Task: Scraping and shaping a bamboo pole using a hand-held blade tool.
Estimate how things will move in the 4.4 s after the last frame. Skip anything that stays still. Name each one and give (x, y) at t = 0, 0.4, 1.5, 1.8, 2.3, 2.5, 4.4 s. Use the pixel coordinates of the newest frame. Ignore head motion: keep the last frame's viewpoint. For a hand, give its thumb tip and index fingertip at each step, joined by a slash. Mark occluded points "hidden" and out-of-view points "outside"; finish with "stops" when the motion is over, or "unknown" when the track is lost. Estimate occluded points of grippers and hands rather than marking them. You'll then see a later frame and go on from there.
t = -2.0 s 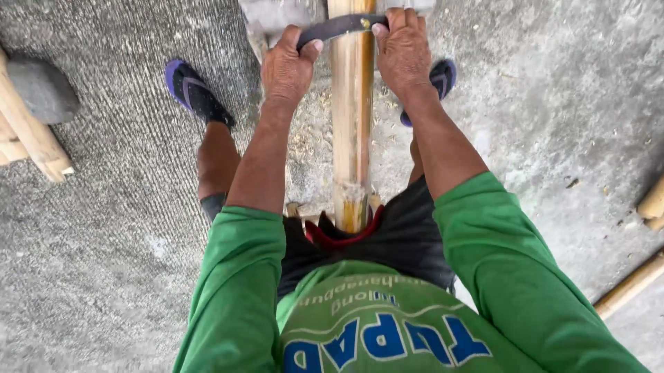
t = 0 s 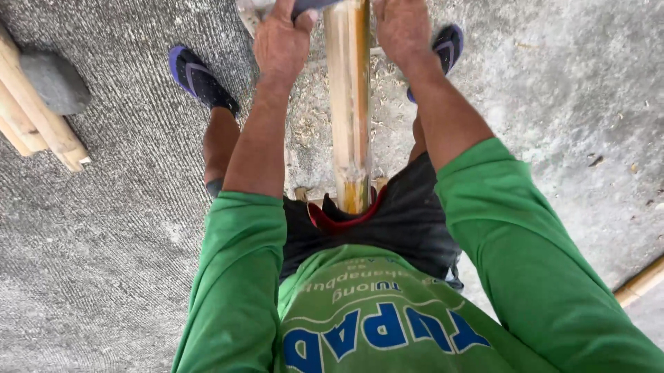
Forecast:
curved dark metal scraping blade: (330, 1) (341, 108) outside hidden hidden hidden hidden
left hand: (310, 11)/(304, 8) (322, 120)/(309, 123) outside outside outside outside outside

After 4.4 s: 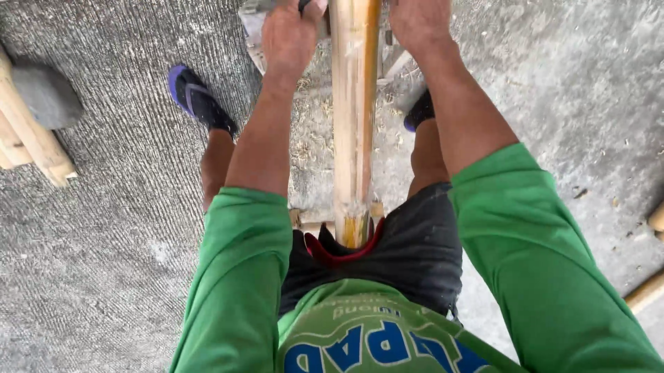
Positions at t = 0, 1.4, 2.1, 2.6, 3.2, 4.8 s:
curved dark metal scraping blade: hidden (350, 212) (351, 69) (351, 91) (350, 117) (339, 83)
left hand: (315, 6)/(310, 3) (331, 219)/(321, 217) (322, 82)/(310, 68) (315, 78)/(314, 73) (328, 130)/(317, 130) (318, 104)/(311, 95)
right hand: outside/(403, 6) (380, 217)/(387, 207) (395, 69)/(403, 53) (387, 68)/(393, 62) (387, 118)/(396, 106) (381, 82)/(393, 68)

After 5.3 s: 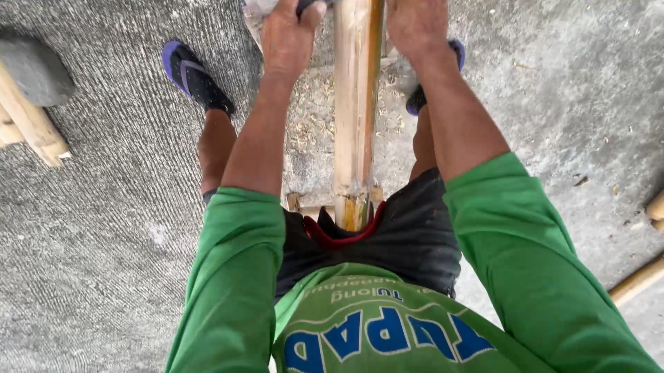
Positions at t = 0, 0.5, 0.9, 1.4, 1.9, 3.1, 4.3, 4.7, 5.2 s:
curved dark metal scraping blade: (347, 13) (349, 12) (350, 11) (348, 116) outside (355, 13) (351, 18) (352, 26) (348, 163)
left hand: (319, 13)/(308, 14) (326, 7)/outside (323, 28)/(317, 12) (324, 118)/(316, 119) (324, 20)/(306, 6) (329, 29)/(315, 24) (325, 44)/(316, 48) (328, 49)/(318, 53) (327, 166)/(317, 166)

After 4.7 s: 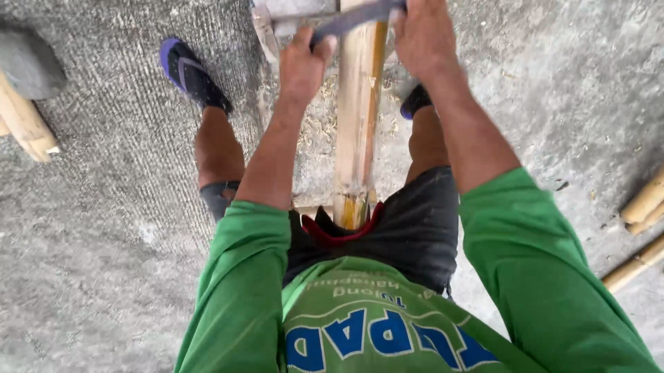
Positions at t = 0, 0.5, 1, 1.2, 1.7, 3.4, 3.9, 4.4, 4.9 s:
curved dark metal scraping blade: (355, 18) (349, 155) (342, 10) (355, 99) (353, 19) hidden (350, 157) (354, 142) (354, 142)
left hand: (330, 40)/(320, 45) (328, 158)/(317, 158) (325, 20)/(312, 13) (332, 98)/(319, 99) (330, 42)/(325, 41) (327, 73)/(315, 66) (332, 168)/(317, 167) (334, 155)/(322, 152) (336, 151)/(324, 147)
right hand: (394, 23)/(403, 20) (381, 158)/(388, 149) unknown

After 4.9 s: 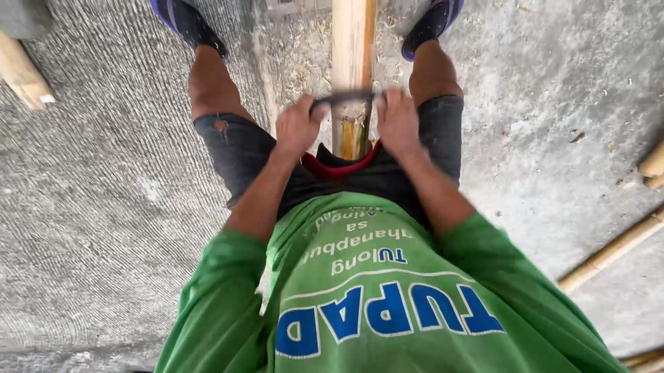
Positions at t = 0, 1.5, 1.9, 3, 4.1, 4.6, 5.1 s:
curved dark metal scraping blade: (344, 97) hidden hidden hidden hidden (345, 60) (346, 42)
left hand: (325, 105)/(313, 101) outside (337, 14)/(331, 9) (318, 19)/(312, 20) (331, 24)/(324, 23) (323, 71)/(314, 74) (326, 53)/(312, 56)

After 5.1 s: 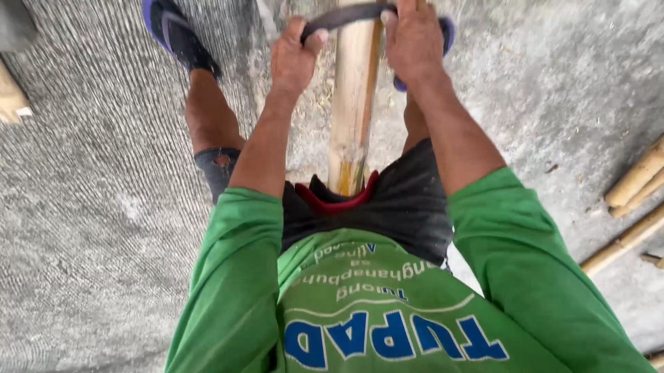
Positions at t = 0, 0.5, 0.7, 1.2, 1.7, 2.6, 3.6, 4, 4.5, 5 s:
curved dark metal scraping blade: (348, 15) (343, 78) (341, 97) (340, 29) (350, 16) (341, 58) (356, 10) outside outside outside
left hand: (325, 26)/(310, 29) (322, 90)/(312, 93) (320, 103)/(308, 104) (321, 55)/(305, 53) (325, 34)/(310, 29) (314, 78)/(308, 80) (331, 24)/(319, 27) outside outside outside
right hand: (389, 9)/(397, 2) (378, 85)/(387, 78) (374, 100)/(381, 91) (379, 42)/(386, 30) (387, 26)/(391, 9) (377, 66)/(387, 57) (392, 14)/outside outside outside outside

